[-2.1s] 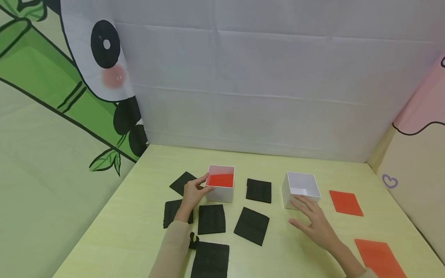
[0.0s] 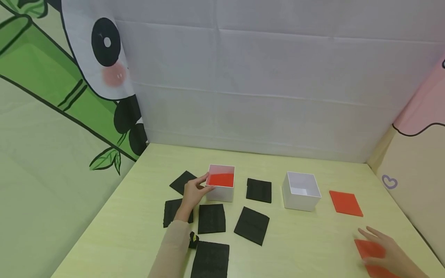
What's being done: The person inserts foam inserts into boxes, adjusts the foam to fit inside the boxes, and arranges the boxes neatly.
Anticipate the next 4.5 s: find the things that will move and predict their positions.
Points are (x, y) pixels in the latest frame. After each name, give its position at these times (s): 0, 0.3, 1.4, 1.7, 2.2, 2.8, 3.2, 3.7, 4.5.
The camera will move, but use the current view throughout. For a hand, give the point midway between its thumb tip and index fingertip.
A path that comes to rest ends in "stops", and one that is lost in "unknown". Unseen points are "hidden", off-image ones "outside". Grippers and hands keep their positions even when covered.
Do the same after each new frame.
red foam square: (375, 254) (375, 254) (378, 260) (379, 260) (379, 258) (370, 247) (356, 240) (331, 234) (303, 226)
right hand: (349, 241) (360, 247) (367, 257) (370, 256) (370, 251) (362, 236) (353, 233) (326, 226) (297, 218)

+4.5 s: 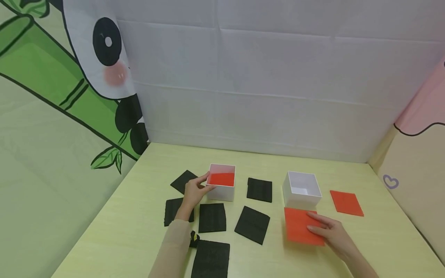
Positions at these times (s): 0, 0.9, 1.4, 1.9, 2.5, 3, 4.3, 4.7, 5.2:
red foam square: (303, 226) (278, 215) (264, 208) (254, 193) (238, 177) (228, 171) (223, 175) (222, 175) (219, 180)
right hand: (298, 218) (274, 206) (265, 199) (258, 188) (243, 173) (232, 167) (225, 171) (224, 173) (219, 177)

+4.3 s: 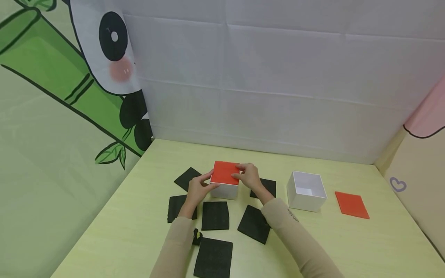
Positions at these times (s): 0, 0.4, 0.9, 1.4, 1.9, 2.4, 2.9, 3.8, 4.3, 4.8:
right hand: (228, 170) (227, 172) (221, 175) (220, 186) (227, 184) (226, 185) (226, 180) (236, 182) (244, 191) (264, 194)

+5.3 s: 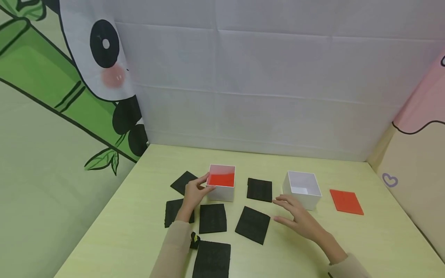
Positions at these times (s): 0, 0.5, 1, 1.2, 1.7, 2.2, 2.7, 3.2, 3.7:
right hand: (266, 210) (282, 215) (301, 216) (306, 219) (318, 213) (325, 205) stops

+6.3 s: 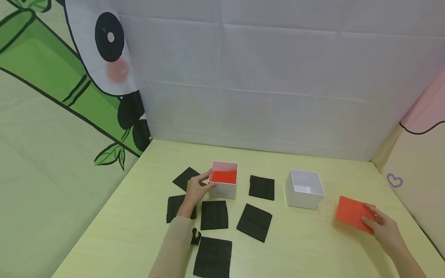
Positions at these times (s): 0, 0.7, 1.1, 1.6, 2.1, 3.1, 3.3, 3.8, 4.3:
red foam square: hidden (348, 218) (343, 219) (331, 220) (311, 211) (275, 190) (269, 187) (256, 180) (244, 173)

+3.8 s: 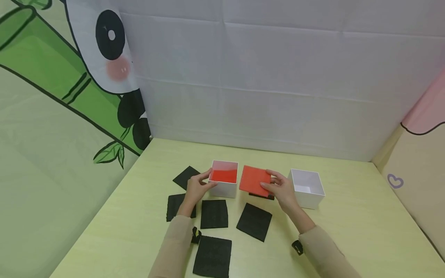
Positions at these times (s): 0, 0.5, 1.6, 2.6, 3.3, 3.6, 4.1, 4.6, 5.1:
red foam square: (255, 181) (242, 174) (224, 171) (223, 174) stops
right hand: (257, 177) (245, 169) (227, 163) (219, 173) (220, 185) (219, 183) (217, 185) (218, 182) (227, 181)

